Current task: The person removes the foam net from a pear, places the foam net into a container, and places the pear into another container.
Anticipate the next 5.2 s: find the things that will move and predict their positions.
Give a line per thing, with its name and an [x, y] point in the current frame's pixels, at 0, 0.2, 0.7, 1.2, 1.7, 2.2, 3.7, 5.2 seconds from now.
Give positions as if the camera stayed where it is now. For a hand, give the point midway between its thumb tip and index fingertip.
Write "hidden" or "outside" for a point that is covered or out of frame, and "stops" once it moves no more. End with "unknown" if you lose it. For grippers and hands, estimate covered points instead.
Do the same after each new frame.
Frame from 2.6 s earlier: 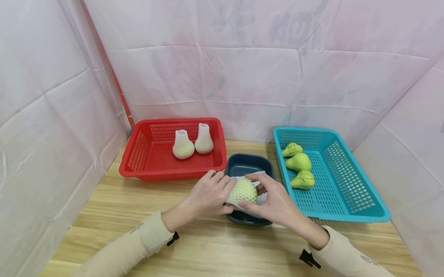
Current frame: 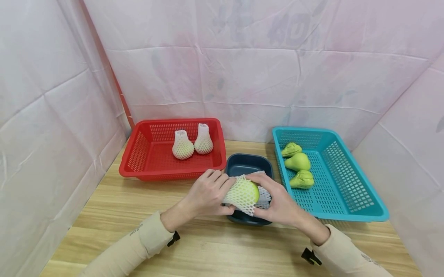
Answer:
green pear: [244, 192] [244, 194] [245, 198] [247, 198] [253, 196] [260, 196] [284, 197] [287, 197]
white foam net: [241, 194] [240, 195] [240, 198] [240, 199] [239, 196] [237, 194] [246, 171] [256, 164]
left hand: [242, 193] [242, 195] [242, 198] [241, 198] [239, 196] [238, 193] [247, 173] [258, 165]
right hand: [254, 195] [254, 198] [253, 200] [256, 199] [260, 198] [268, 198] [295, 200] [297, 200]

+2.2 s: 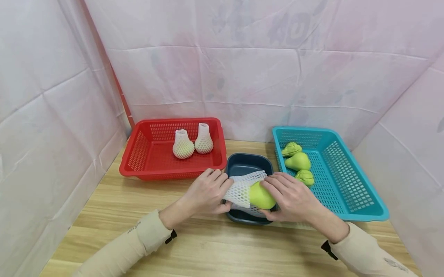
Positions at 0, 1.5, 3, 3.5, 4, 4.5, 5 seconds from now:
green pear: [261, 195] [284, 196] [287, 196] [290, 193] [297, 189] [303, 186] [310, 184]
white foam net: [238, 193] [247, 170] [256, 164] [255, 164] [249, 163] stops
left hand: [239, 192] [248, 172] [258, 164] [257, 169] [242, 176] [226, 181] [216, 182]
right hand: [269, 198] [295, 200] [297, 200] [302, 198] [308, 194] [316, 191] [324, 188]

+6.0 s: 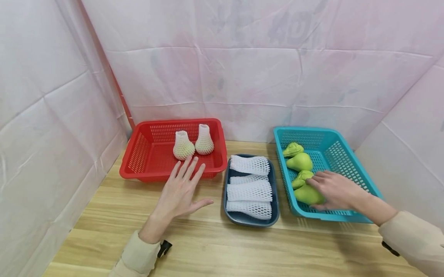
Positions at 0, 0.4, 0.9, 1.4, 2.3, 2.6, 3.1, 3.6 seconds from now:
left hand: [214, 184] [215, 186] [215, 186] [212, 183] [203, 171] [200, 163] [194, 153] [187, 141]
right hand: [319, 198] [318, 200] [317, 200] [314, 187] [295, 191] [289, 192] [283, 194] [284, 194]

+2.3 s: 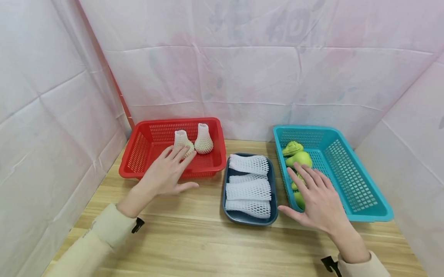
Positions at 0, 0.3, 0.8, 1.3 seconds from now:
left hand: [202, 170] [199, 163] [192, 152] [186, 140]
right hand: [294, 190] [287, 191] [281, 193] [282, 193]

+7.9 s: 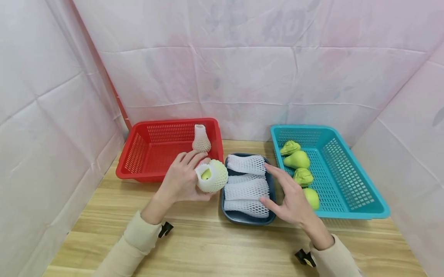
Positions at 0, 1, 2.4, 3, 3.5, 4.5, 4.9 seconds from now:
green pear: [213, 175] [231, 195] [235, 198] [247, 189] [246, 189] [238, 191] [236, 191]
white foam net: [212, 176] [230, 196] [233, 198] [243, 189] [242, 190] [238, 192] [235, 192]
left hand: [217, 177] [238, 198] [242, 201] [239, 198] [247, 198] [244, 193] [241, 194]
right hand: [269, 184] [250, 187] [243, 191] [256, 184] [252, 185] [241, 192] [247, 190]

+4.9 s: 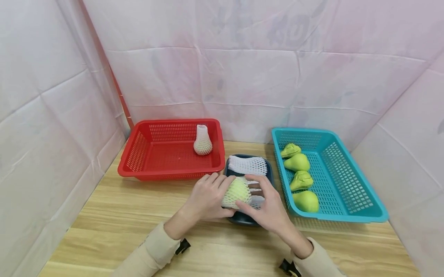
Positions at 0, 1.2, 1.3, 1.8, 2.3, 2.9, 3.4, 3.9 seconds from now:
green pear: [237, 192] [233, 197] [233, 197] [233, 199] [235, 199] [237, 199] [241, 196] [247, 195]
white foam net: [236, 192] [232, 198] [232, 198] [233, 200] [233, 201] [234, 201] [236, 199] [238, 197]
right hand: [248, 191] [255, 197] [254, 197] [250, 198] [247, 200] [248, 199] [252, 198] [257, 197]

